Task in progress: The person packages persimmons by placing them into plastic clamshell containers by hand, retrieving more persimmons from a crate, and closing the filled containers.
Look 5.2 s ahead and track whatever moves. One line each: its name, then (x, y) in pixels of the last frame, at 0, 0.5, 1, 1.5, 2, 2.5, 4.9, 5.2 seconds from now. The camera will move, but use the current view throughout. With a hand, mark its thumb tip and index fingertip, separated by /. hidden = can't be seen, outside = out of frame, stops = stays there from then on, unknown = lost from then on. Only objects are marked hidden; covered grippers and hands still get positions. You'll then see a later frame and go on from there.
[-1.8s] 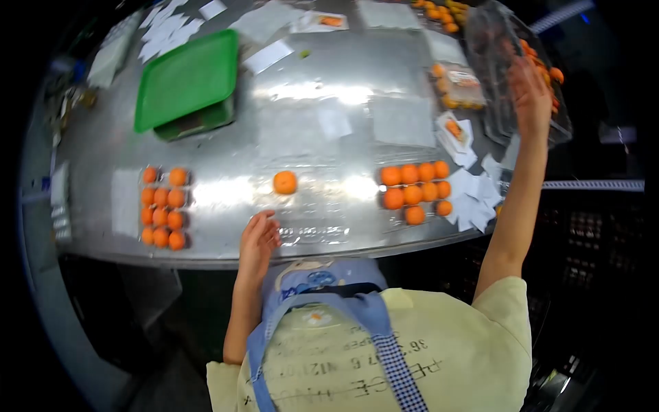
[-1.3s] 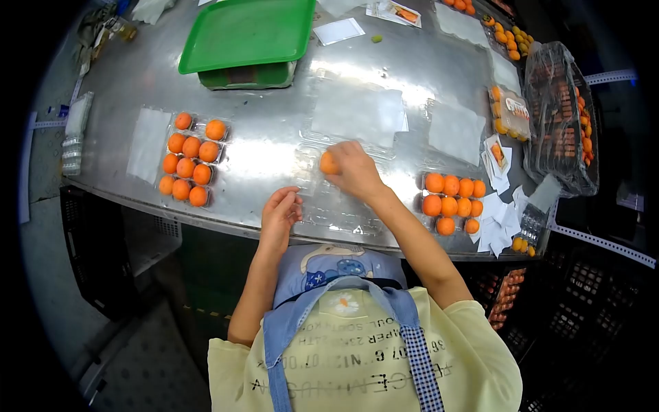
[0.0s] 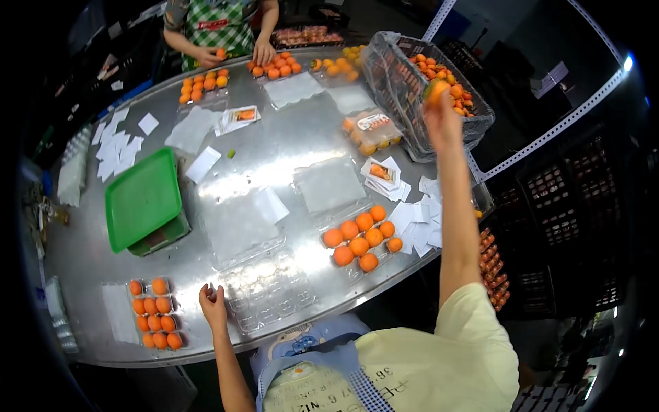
empty clear plastic clamshell: (257, 263) (267, 262) (262, 286) (148, 349) (113, 378) (83, 366) hidden hidden
left hand: (219, 287)/(206, 283) (242, 283)/(234, 282) (227, 307)/(226, 299) (145, 375)/(139, 357) (119, 397)/(120, 389) (90, 384)/(93, 379) (68, 318)/(61, 314) (127, 350)/(120, 342)
right hand: (450, 93)/(435, 88) (348, 202)/(343, 196) (307, 239)/(302, 234) (254, 303)/(251, 300) (242, 295)/(244, 294) (247, 290)/(250, 286) (188, 349)/(187, 348) (195, 358)/(194, 354)

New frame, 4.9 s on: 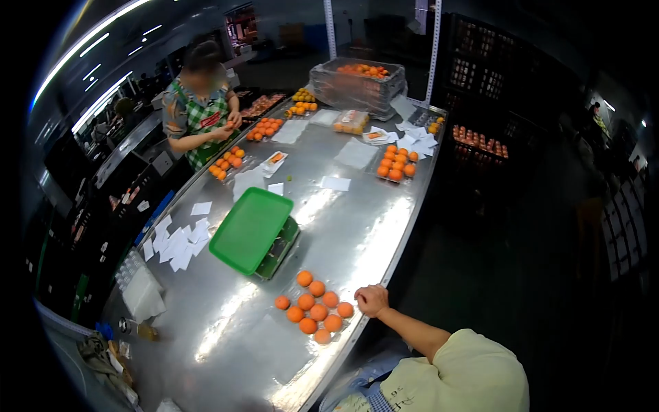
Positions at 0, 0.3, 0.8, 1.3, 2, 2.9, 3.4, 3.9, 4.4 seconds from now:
clear clamshell of twelve persimmons: hidden hidden hidden hidden hidden (470, 134) (468, 132) (470, 116) (467, 92)
left hand: (211, 406)/(199, 408) (310, 348)/(300, 342) (388, 277)/(382, 276) (410, 212)/(410, 217) (406, 200)/(408, 209) (408, 195)/(411, 201) (408, 198)/(411, 204) stops
right hand: (359, 295)/(358, 297) (370, 294)/(367, 293) (463, 259)/(460, 259) (471, 195)/(468, 194) (465, 138)/(465, 135) (468, 146)/(464, 142) (470, 137)/(465, 136) (478, 113)/(473, 111) (475, 87)/(470, 85)

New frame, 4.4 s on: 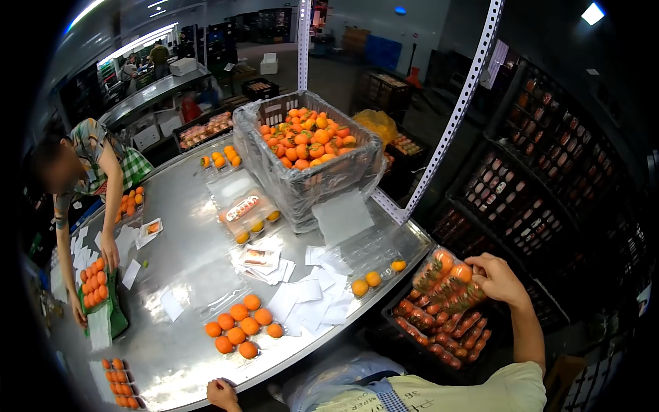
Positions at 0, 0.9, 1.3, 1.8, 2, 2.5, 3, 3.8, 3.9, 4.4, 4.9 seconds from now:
clear clamshell of twelve persimmons: (449, 281) (193, 368) (189, 364) (194, 360) (195, 359) (185, 349) (181, 349) (195, 349) stops
left hand: (217, 379)/(219, 386) (159, 376)/(163, 372) (166, 379)/(170, 379) (171, 391)/(171, 389) (167, 388)/(170, 387) (149, 361)/(145, 354) (185, 384)/(186, 379) (169, 371)/(170, 368) (169, 371)/(170, 369) (170, 373)/(168, 372) (179, 376)/(176, 376)
right hand: (476, 278)/(469, 264) (203, 357)/(202, 348) (178, 377)/(167, 360) (172, 391)/(167, 383) (166, 387)/(160, 379) (184, 391)/(185, 391) (165, 372)/(153, 355) (169, 374)/(157, 359) (170, 375)/(157, 359) (168, 375)/(154, 360) (162, 371)/(150, 353)

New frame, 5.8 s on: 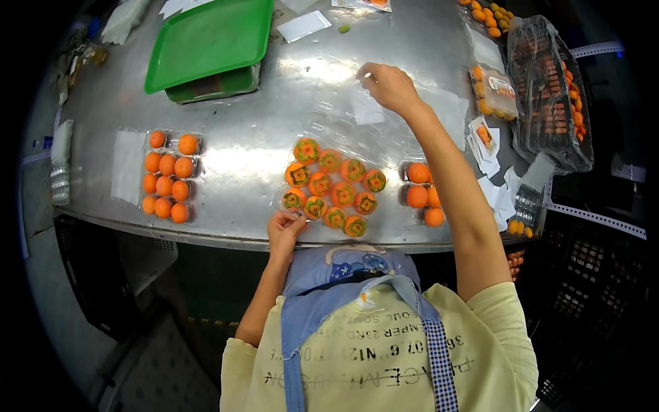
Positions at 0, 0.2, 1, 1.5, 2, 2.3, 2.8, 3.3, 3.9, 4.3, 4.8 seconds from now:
clear clamshell of twelve persimmons: (333, 185) (326, 188) (343, 129) (325, 176) (327, 177) (328, 167) (324, 171) stops
left hand: (302, 217)/(297, 218) (288, 207)/(293, 206) (347, 167)/(323, 168) (353, 222)/(356, 212) (239, 178)/(241, 167) (252, 185)/(261, 184) (267, 201)/(272, 196) (263, 215)/(264, 208) (280, 214)/(270, 206) (269, 208)/(265, 206) (266, 219)/(266, 207)
right hand: (365, 82)/(362, 77) (337, 164)/(330, 141) (386, 164)/(364, 154) (368, 209)/(358, 208) (390, 206)/(376, 204) (402, 130)/(397, 115) (377, 183)/(380, 167) (363, 185)/(365, 166) (354, 206)/(350, 195) (307, 227)/(300, 205) (303, 231)/(304, 203)

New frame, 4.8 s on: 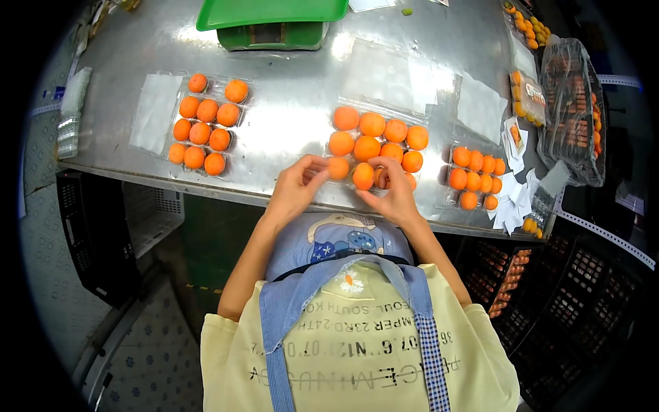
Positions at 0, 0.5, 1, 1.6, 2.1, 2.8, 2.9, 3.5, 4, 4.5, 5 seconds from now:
orange persimmon: (346, 118) (346, 118) (346, 118) (346, 118) (346, 118) (344, 120) (344, 128) (336, 155) (340, 161) (342, 165) (350, 161)
left hand: (328, 176)/(327, 164) (361, 193)/(360, 155) (339, 165)/(361, 161) (329, 169)/(333, 159) (331, 168)/(334, 161) (321, 160)/(323, 151) (323, 155)/(327, 141) (332, 164)/(332, 133) (348, 180)/(328, 141) (347, 184)/(344, 153) (343, 177)/(338, 141)
right hand: (364, 193)/(371, 164) (369, 197)/(379, 157) (362, 200)/(369, 163) (370, 190)/(370, 166) (365, 144)/(365, 122) (347, 132)/(345, 101) (343, 144)/(349, 106) (347, 171)/(351, 133) (348, 176)/(349, 139) (350, 170)/(345, 142) (353, 181)/(358, 140)

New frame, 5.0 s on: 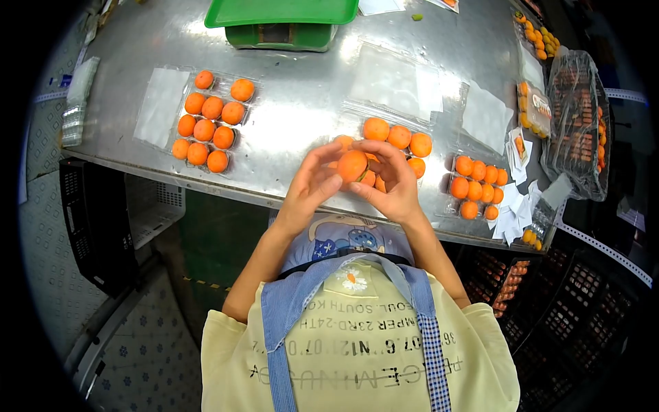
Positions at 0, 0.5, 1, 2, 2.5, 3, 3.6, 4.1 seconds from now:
orange persimmon: (352, 166) (335, 169) (326, 170) (256, 174) (217, 167) (219, 83) (224, 86) (192, 75)
open clear clamshell of persimmons: (198, 117) (198, 117) (198, 117) (198, 117) (198, 117) (198, 117) (197, 119) (177, 114)
left hand: (343, 182)/(341, 146) (315, 155)/(340, 141) (306, 153)/(345, 154) (226, 165)/(258, 162) (192, 163)/(214, 155) (149, 148)/(146, 144) (144, 135)/(148, 133) (140, 139)/(148, 137)
right hand: (353, 186)/(360, 146) (354, 186)/(364, 145) (338, 194)/(346, 151) (255, 194)/(251, 160) (207, 181)/(199, 151) (209, 92)/(214, 74) (256, 86)/(266, 78) (214, 116)/(224, 103)

